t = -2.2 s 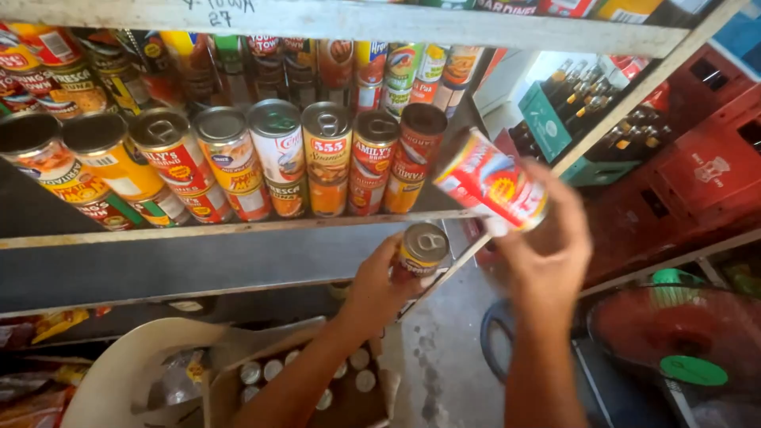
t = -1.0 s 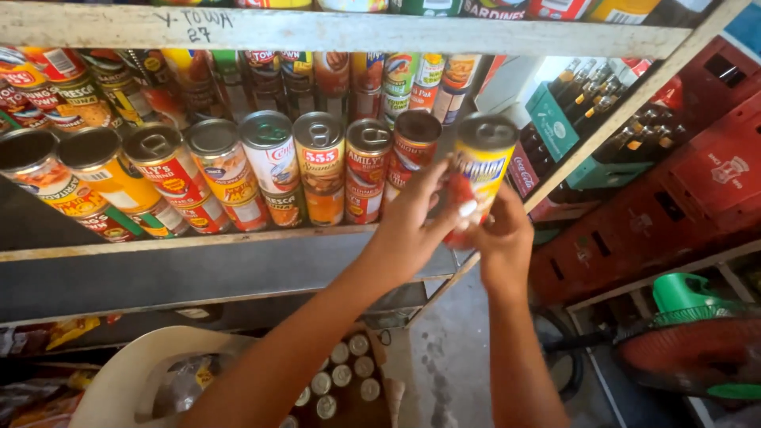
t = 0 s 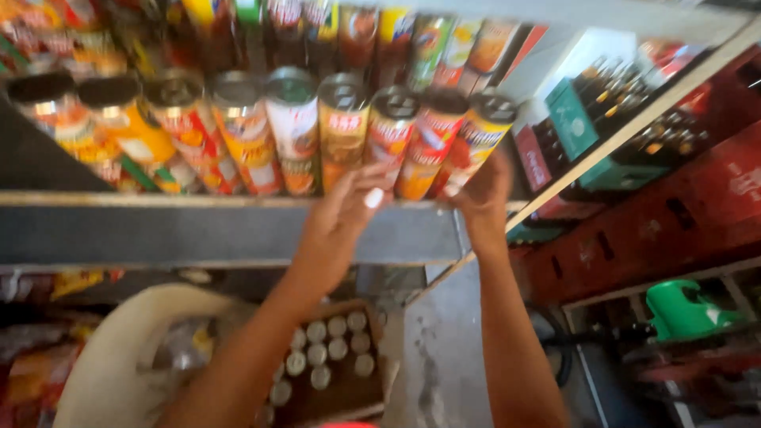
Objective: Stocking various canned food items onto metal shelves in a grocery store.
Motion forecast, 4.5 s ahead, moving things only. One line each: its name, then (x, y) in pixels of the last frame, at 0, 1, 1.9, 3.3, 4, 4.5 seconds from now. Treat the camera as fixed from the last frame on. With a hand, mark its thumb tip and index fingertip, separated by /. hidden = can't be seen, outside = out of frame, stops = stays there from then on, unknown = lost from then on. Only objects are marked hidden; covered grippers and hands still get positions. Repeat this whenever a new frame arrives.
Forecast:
red and white can: (455, 176) hidden hidden (382, 206) stops
plain orange can: hidden (253, 358) (245, 333) outside outside outside
red Family's sardines can: hidden hidden (314, 308) outside outside outside
left hand: (372, 197)/(380, 167) (269, 359)/(272, 357) (222, 355)/(227, 330) outside outside outside
right hand: (455, 190)/(488, 152) (314, 351)/(297, 349) (326, 306)/(328, 288) outside outside outside

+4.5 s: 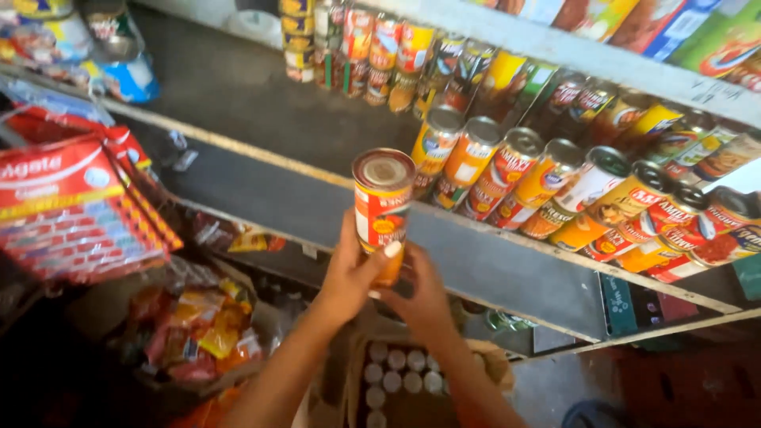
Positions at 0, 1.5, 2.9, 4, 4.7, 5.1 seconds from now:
plain orange can: (383, 262) (403, 161) hidden hidden (422, 183) (422, 183)
red Family's sardines can: (383, 200) (415, 115) hidden hidden (445, 146) (445, 146)
orange-yellow tuna can: hidden hidden (381, 368) (418, 374) (437, 346) (444, 351)
yellow Argentina can: hidden hidden hidden (436, 364) (492, 326) (501, 322)
left hand: (393, 247)/(380, 209) (404, 156)/(395, 128) (390, 352)/(384, 351) (423, 388)/(406, 363) (466, 371)/(444, 306) (474, 368)/(454, 313)
right hand: (372, 293)/(394, 240) (412, 244)/(419, 220) (451, 366)/(446, 355) (438, 379)/(440, 354) (513, 329)/(516, 289) (514, 326)/(521, 281)

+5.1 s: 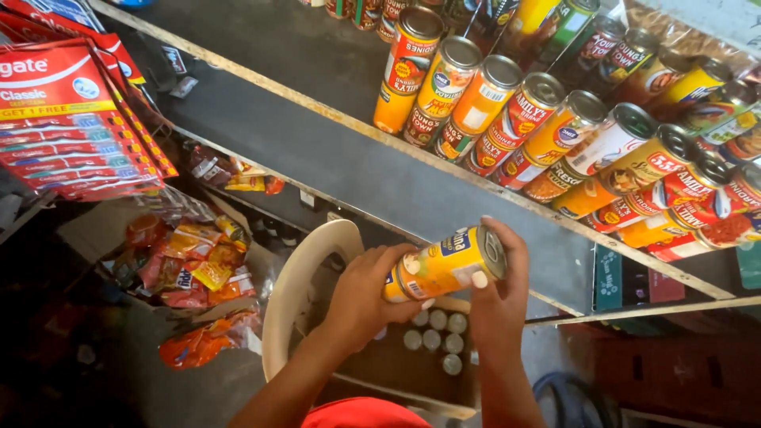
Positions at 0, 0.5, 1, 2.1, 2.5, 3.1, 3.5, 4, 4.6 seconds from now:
orange-yellow tuna can: (398, 285) (372, 243) (377, 237) (356, 251) (367, 261) (378, 321) (371, 339) (386, 341) (402, 337)
yellow Argentina can: (458, 262) (472, 272) (415, 280) (400, 274) (405, 277) (418, 336) (402, 352) (405, 357) hidden
green Fresca tuna can: hidden hidden hidden hidden hidden hidden hidden (425, 336) (444, 316)
left hand: (426, 304)/(414, 250) (343, 222)/(367, 205) (357, 232)/(363, 197) (386, 305)/(395, 246) (393, 301)/(397, 253) (381, 331)/(363, 309) (374, 352)/(370, 326) (395, 348)/(372, 326) (424, 354)/(401, 319)
right hand: (468, 266)/(486, 224) (504, 261)/(496, 231) (391, 293)/(407, 245) (400, 303)/(420, 247) (396, 309)/(414, 252) (411, 345)/(420, 321) (408, 367)/(402, 342) (422, 345)/(411, 332) (471, 315)/(462, 292)

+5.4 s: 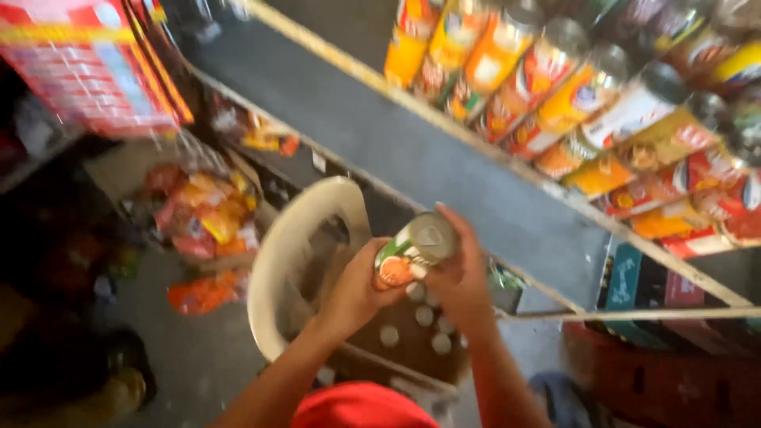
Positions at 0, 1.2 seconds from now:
orange-yellow tuna can: (388, 273) (362, 40)
green Fresca tuna can: (415, 248) outside
left hand: (415, 288)/(397, 247) (376, 25)/outside
right hand: (417, 267)/(437, 207) (339, 93)/(365, 49)

